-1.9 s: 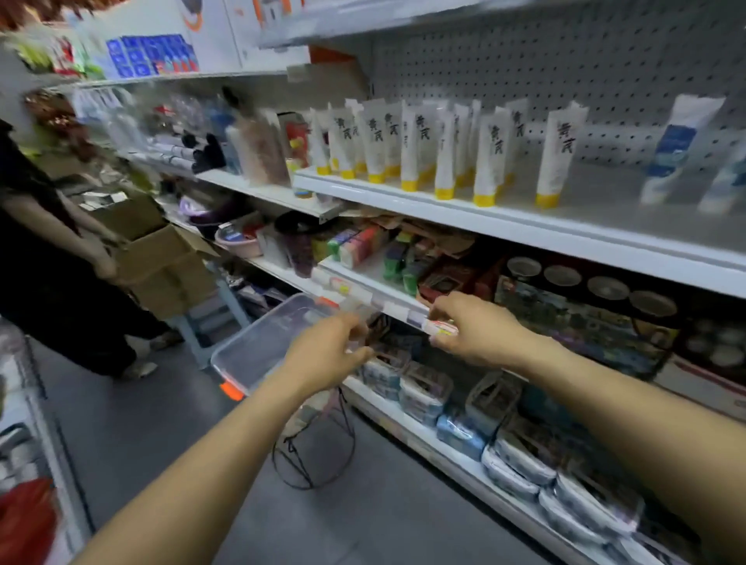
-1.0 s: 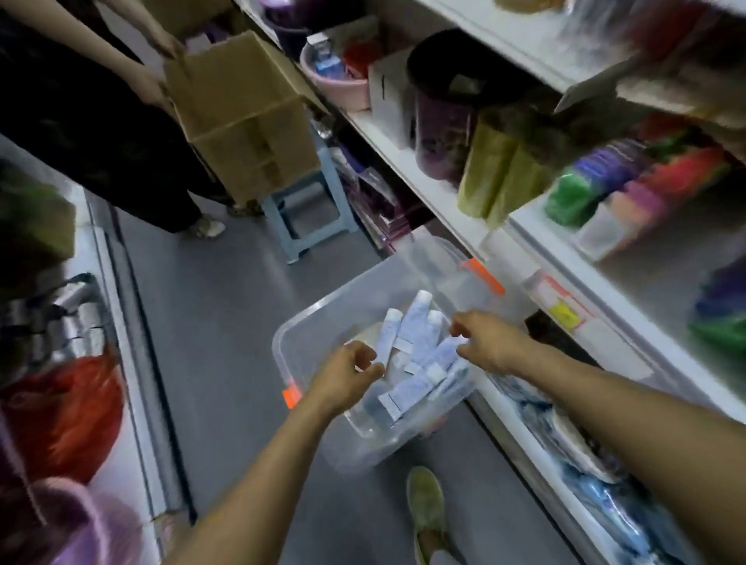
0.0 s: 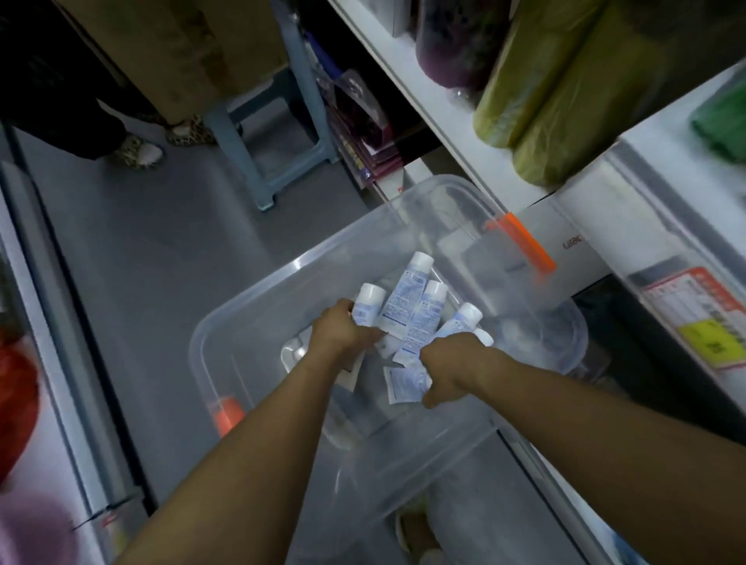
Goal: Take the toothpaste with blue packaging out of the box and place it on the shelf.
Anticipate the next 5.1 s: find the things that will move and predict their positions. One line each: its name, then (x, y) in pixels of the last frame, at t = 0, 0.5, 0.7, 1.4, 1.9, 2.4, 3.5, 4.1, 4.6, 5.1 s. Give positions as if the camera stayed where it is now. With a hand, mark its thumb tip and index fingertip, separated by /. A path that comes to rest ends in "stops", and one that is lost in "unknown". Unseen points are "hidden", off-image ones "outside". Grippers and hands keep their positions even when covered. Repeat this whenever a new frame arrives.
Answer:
blue and white toothpaste tube: (362, 320) (312, 496) outside hidden hidden hidden hidden hidden hidden hidden
blue and white toothpaste tube: (408, 382) (443, 529) outside hidden hidden hidden hidden hidden hidden hidden
left hand: (387, 334)/(361, 315) (309, 499)/(298, 478) outside unknown
right hand: (421, 395)/(434, 372) (429, 521)/(445, 495) outside unknown

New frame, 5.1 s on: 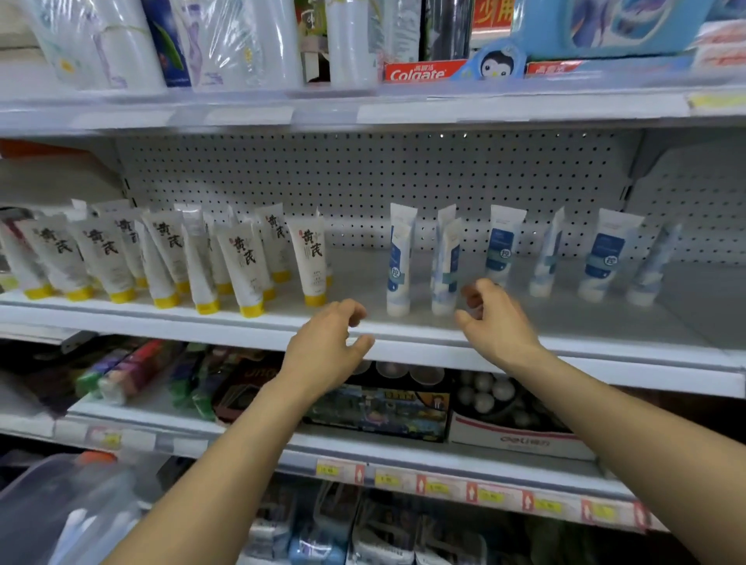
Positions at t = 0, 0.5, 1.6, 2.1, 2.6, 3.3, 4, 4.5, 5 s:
blue and white toothpaste tube: (61, 551) (61, 551) (61, 551) (66, 540) outside outside (312, 453) (433, 377) (440, 325)
blue and white toothpaste tube: hidden hidden (45, 556) outside (67, 544) (41, 530) (415, 398) (527, 283) (508, 271)
left hand: (373, 331)/(366, 309) (238, 441)/(230, 407) outside (66, 552)/(56, 562) outside outside (334, 434)/(330, 433) (446, 352)/(438, 363) (447, 305)/(444, 312)
right hand: (457, 310)/(465, 292) (297, 415)/(295, 381) (59, 527)/(60, 527) (111, 534)/(108, 533) (86, 524)/(83, 519) (71, 522)/(64, 553) (407, 438)/(414, 402) (499, 319)/(523, 292) (488, 306)/(510, 287)

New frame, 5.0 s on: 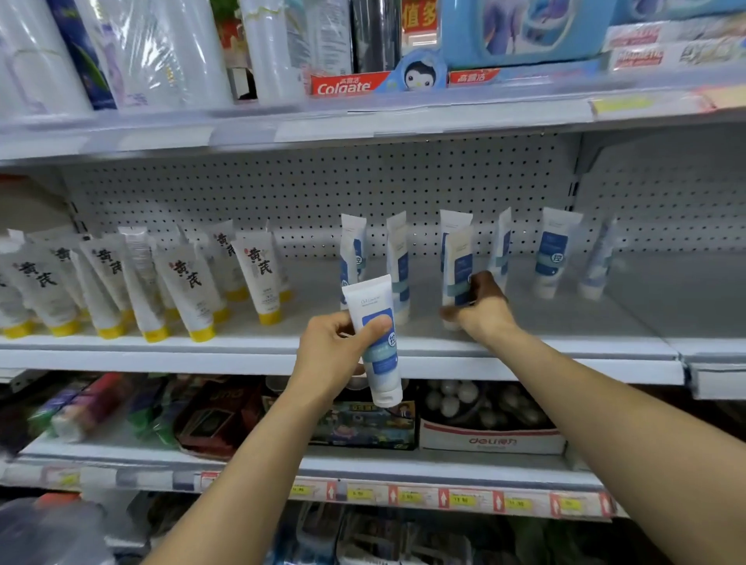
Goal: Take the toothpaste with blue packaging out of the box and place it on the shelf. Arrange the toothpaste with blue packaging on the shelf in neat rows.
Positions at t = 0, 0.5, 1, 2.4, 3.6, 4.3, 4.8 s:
blue and white toothpaste tube: (377, 339) (430, 322) (529, 266) (517, 276) stops
left hand: (387, 317)/(386, 324) (440, 299)/(437, 302) (448, 325)/(442, 317) (304, 454)/(298, 430) outside outside outside
right hand: (440, 311)/(461, 290) (428, 379)/(444, 336) (494, 303)/(513, 284) (385, 441)/(385, 408) (23, 562)/outside outside outside

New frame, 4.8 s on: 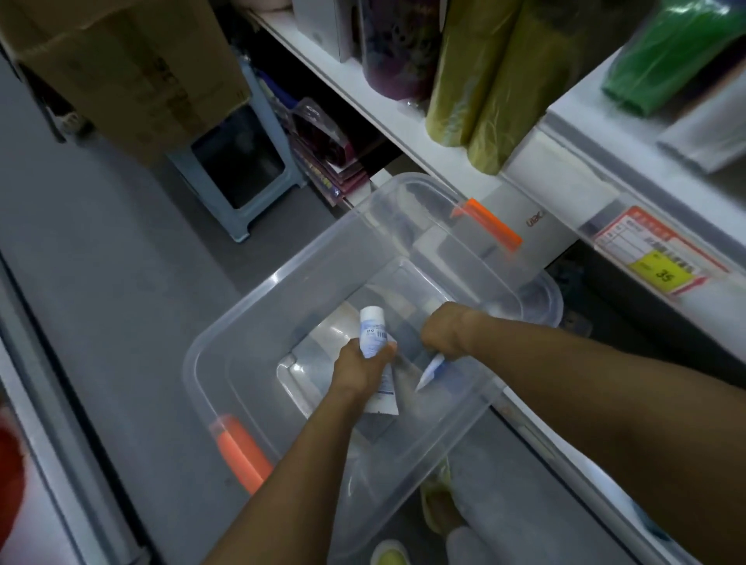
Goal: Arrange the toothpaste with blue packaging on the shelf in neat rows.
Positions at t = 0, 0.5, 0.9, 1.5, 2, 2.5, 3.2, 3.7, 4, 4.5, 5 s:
blue and white toothpaste tube: (375, 359) (358, 397) outside hidden hidden hidden hidden hidden hidden hidden hidden
blue and white toothpaste tube: (431, 370) (417, 340) outside hidden hidden hidden hidden hidden hidden hidden hidden
left hand: (392, 342)/(381, 347) (374, 374)/(365, 375) outside/(477, 525) unknown
right hand: (443, 365)/(452, 350) (431, 331)/(450, 346) (576, 561)/(524, 549) unknown

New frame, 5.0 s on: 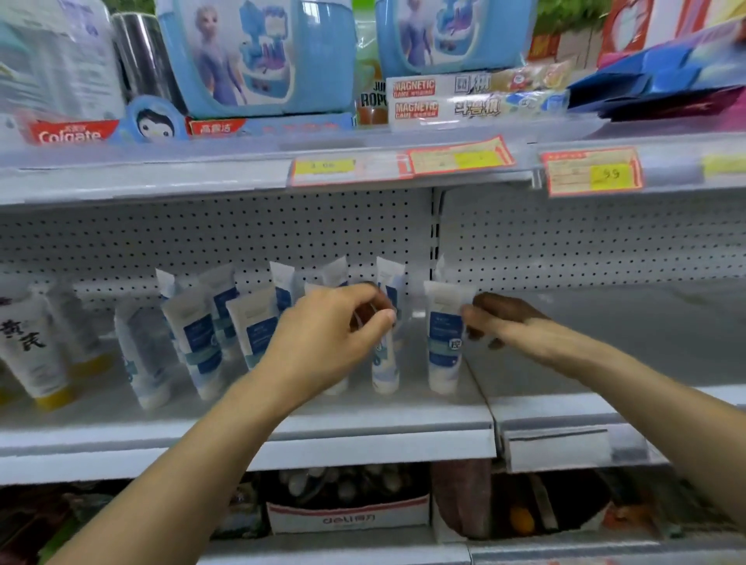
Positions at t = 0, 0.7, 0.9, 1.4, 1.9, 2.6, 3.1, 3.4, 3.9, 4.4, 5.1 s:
blue and white toothpaste tube: (384, 353) (384, 353) (384, 353) (384, 353) (384, 353) (384, 353) (384, 353) (394, 337) (405, 334) stops
blue and white toothpaste tube: (437, 285) (438, 272) (433, 274) (432, 275) (431, 276) (432, 275) (433, 268) stops
blue and white toothpaste tube: (390, 285) (393, 303) (396, 303) (397, 304) (398, 305) (399, 304) (410, 268) (410, 268) (410, 268) (410, 268) (394, 275)
blue and white toothpaste tube: (335, 273) (335, 273) (335, 273) (335, 273) (335, 273) (335, 273) (335, 273) (335, 273) (335, 273) (335, 273) (337, 287)
left hand: (395, 310)/(394, 313) (392, 282)/(394, 264) (398, 279)/(395, 273) (398, 280)/(394, 274) (402, 284)/(399, 277) (402, 282)/(402, 266) (369, 287)/(410, 274) (398, 310)/(406, 295) (412, 305)/(398, 303) (419, 304)/(413, 297) (347, 277)/(322, 273)
right hand: (456, 312)/(454, 323) (435, 288)/(434, 281) (427, 285)/(437, 281) (426, 283)/(430, 279) (425, 288)/(423, 277) (427, 288)/(421, 275) (422, 249)/(439, 272) (441, 322)/(441, 310) (445, 319)/(441, 307) (439, 312)/(441, 299) (388, 273)/(393, 268)

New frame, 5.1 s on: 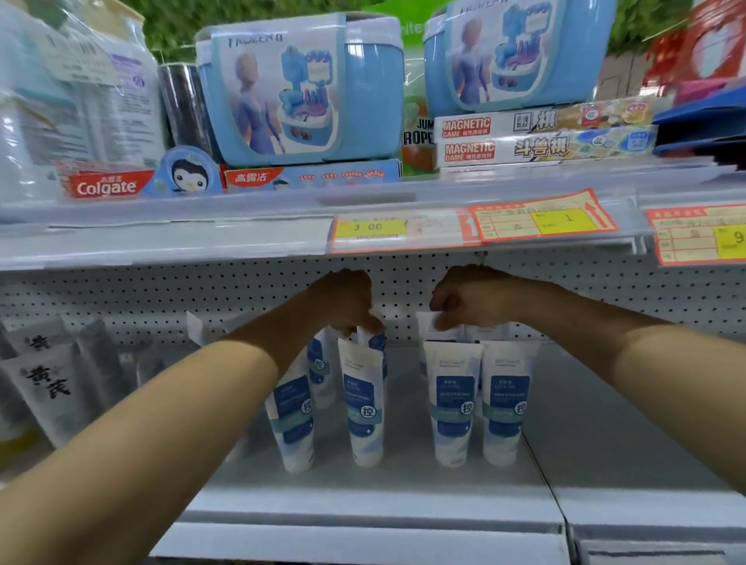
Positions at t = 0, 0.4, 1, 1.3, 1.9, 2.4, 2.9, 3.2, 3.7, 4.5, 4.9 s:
blue and white toothpaste tube: (364, 402) (364, 402) (364, 402) (364, 402) (394, 400) (399, 401) stops
blue and white toothpaste tube: (293, 409) (293, 409) (293, 409) (293, 409) (293, 409) (293, 409) (288, 417) (294, 405) (344, 398) stops
blue and white toothpaste tube: (373, 344) (393, 357) (398, 361) (380, 330) (380, 330) (380, 330) (380, 330) (380, 330) (380, 330) (380, 330) (386, 328)
blue and white toothpaste tube: (319, 363) (319, 363) (319, 363) (319, 363) (319, 363) (319, 363) (319, 363) (319, 363) (319, 363) (281, 356) (308, 326)
left hand: (383, 328)/(357, 324) (389, 334)/(386, 326) (394, 333)/(396, 322) (394, 314)/(399, 306) (403, 369)/(404, 357) (409, 372)/(411, 359) (309, 360)/(300, 334) (299, 377)/(296, 352) (346, 371)/(344, 361) (301, 324)/(329, 307) (347, 336)/(343, 334)
right hand: (431, 326)/(436, 320) (431, 333)/(445, 329) (427, 325)/(433, 324) (426, 318)/(433, 324) (436, 376)/(449, 378) (436, 377)/(440, 373) (387, 354)/(387, 336) (374, 377)/(398, 366) (374, 377)/(380, 368) (388, 314)/(387, 301) (389, 331)/(398, 330)

